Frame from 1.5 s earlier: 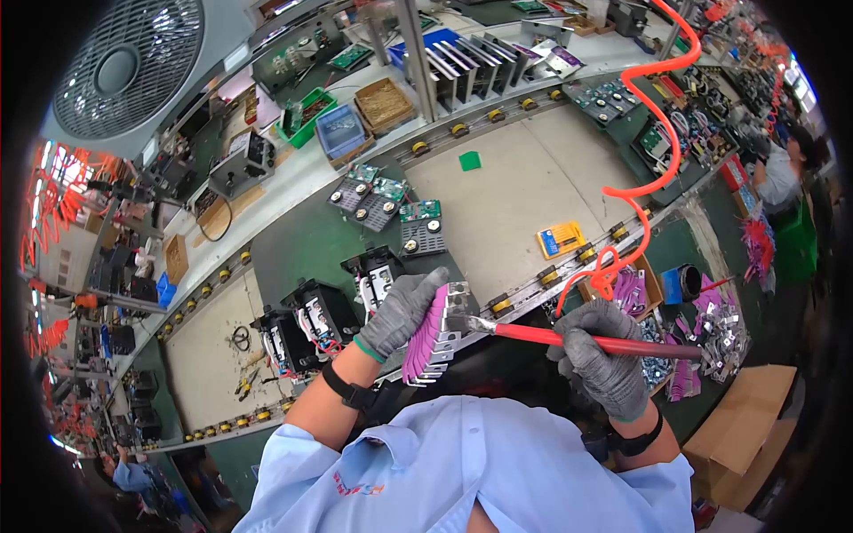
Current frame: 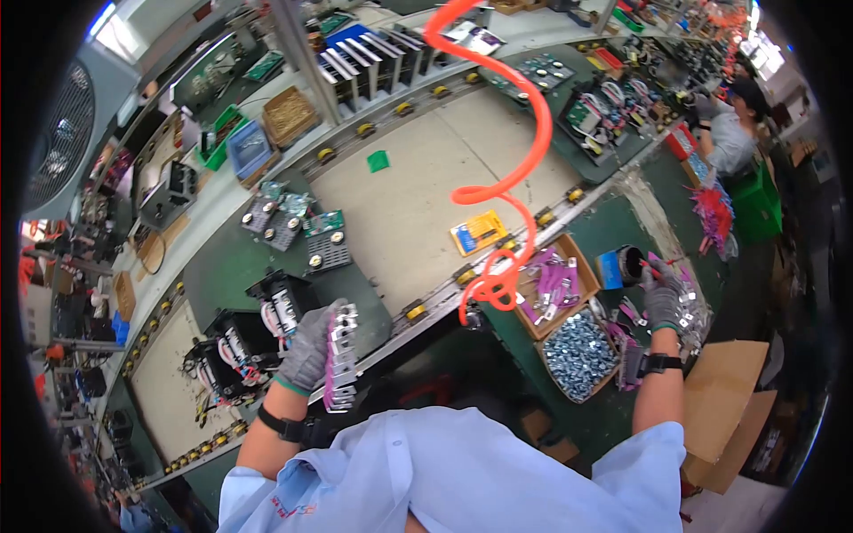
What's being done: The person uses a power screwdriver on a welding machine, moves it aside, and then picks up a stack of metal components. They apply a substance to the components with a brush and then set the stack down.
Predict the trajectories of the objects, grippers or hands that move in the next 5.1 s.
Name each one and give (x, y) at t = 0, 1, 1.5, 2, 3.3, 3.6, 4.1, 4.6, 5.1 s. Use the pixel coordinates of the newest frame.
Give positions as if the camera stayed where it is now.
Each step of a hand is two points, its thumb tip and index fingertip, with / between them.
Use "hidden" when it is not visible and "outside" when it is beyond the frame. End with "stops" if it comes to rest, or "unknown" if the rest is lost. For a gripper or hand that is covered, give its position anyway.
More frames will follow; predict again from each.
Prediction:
stack of purple-sleeved metal components: (340, 357) (372, 335) (356, 345) (333, 356) (338, 350) (333, 351) (336, 342) (331, 343) (332, 349)
red-handled brush: (652, 268) (512, 422) (475, 399) (465, 377) (448, 382) (450, 360) (452, 353) (442, 366) (441, 384)
left hand: (335, 306)/(350, 318) (372, 274)/(381, 291) (351, 280)/(351, 307) (321, 290)/(329, 316) (341, 297)/(360, 304) (330, 287)/(360, 308) (335, 277)/(360, 299) (329, 277)/(353, 303) (327, 285)/(349, 312)
right hand: (647, 270)/(653, 262) (535, 458)/(546, 432) (483, 403)/(485, 390) (464, 380)/(468, 366) (443, 385)/(440, 374) (455, 360)/(452, 352) (468, 354)/(466, 346) (453, 364)/(453, 355) (449, 381)/(451, 375)

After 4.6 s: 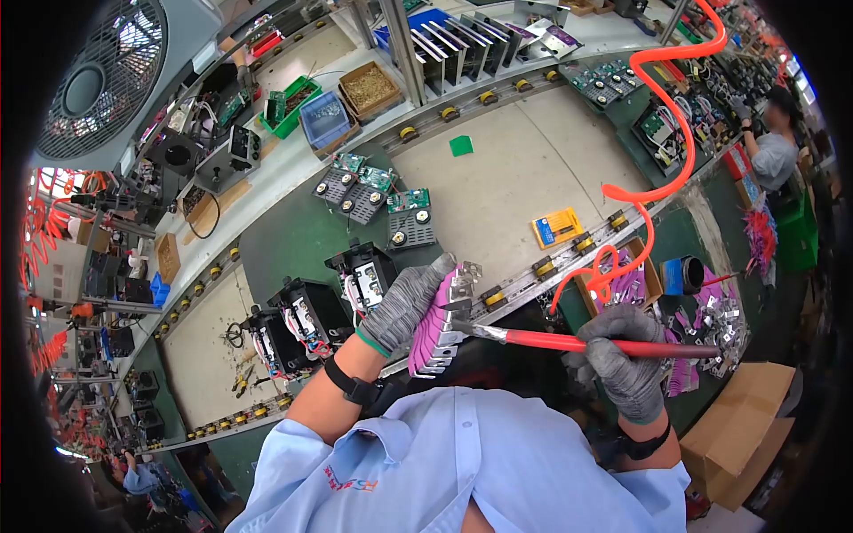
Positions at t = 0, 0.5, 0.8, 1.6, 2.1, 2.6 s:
stack of purple-sleeved metal components: (443, 320) (441, 326) (442, 320) (444, 306) (439, 301) (431, 297)
red-handled brush: (584, 344) (584, 360) (585, 354) (582, 320) (572, 333) (536, 380)
left hand: (453, 252)/(465, 282) (449, 260)/(459, 290) (446, 257)/(458, 282) (442, 243)/(451, 270) (435, 240)/(446, 260) (417, 236)/(434, 258)
right hand: (596, 341)/(594, 334) (593, 357)/(592, 352) (594, 351)/(595, 343) (591, 318)/(591, 314) (581, 332)/(579, 326) (532, 381)/(540, 397)

